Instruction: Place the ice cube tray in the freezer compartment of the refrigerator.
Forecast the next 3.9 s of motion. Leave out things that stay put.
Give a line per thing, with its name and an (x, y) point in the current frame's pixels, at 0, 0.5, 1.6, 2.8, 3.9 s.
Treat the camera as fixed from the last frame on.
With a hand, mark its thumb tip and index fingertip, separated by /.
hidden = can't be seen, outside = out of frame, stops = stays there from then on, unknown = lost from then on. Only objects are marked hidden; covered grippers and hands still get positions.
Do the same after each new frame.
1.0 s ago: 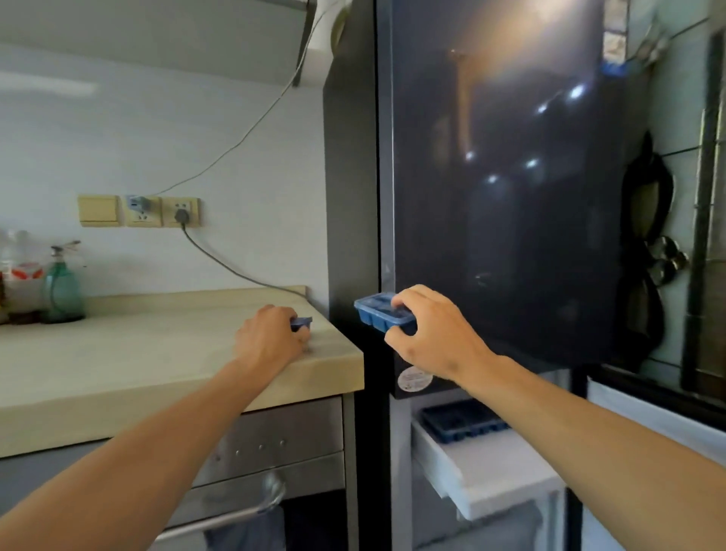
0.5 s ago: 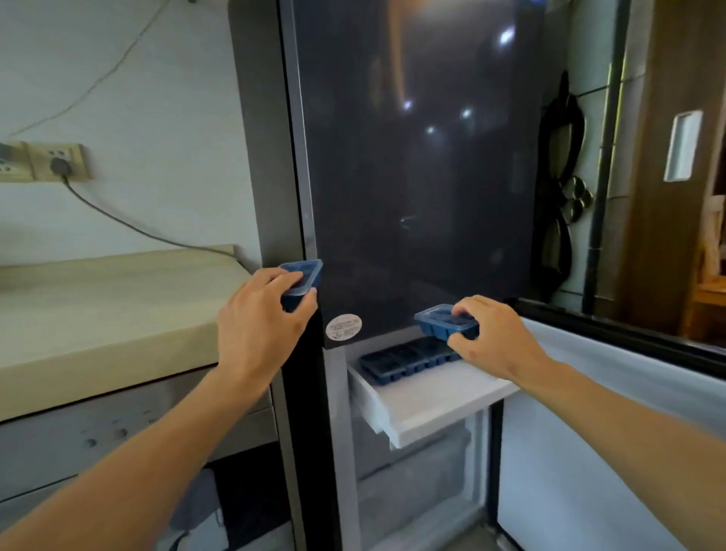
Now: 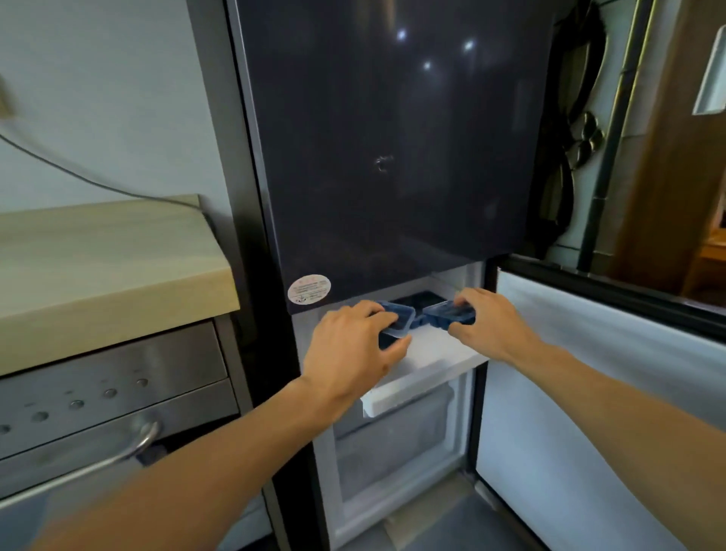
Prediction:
blue ice cube tray: (449, 315) (457, 322) (473, 321) hidden hidden
blue ice cube tray: (392, 319) (431, 330) (447, 332) hidden hidden
white freezer drawer: (422, 361) (422, 361) (411, 344) (386, 323) hidden
freezer door: (596, 420) (596, 420) (596, 420) (635, 426) (446, 421)
left hand: (406, 335)/(394, 313) (446, 337)/(425, 329) (444, 373)/(444, 355) (389, 370)/(387, 344) (221, 318)/(205, 276)
right hand: (451, 326)/(456, 311) (460, 333)/(466, 322) (465, 354)/(480, 357) (582, 313)/(613, 280) (392, 309)/(423, 317)

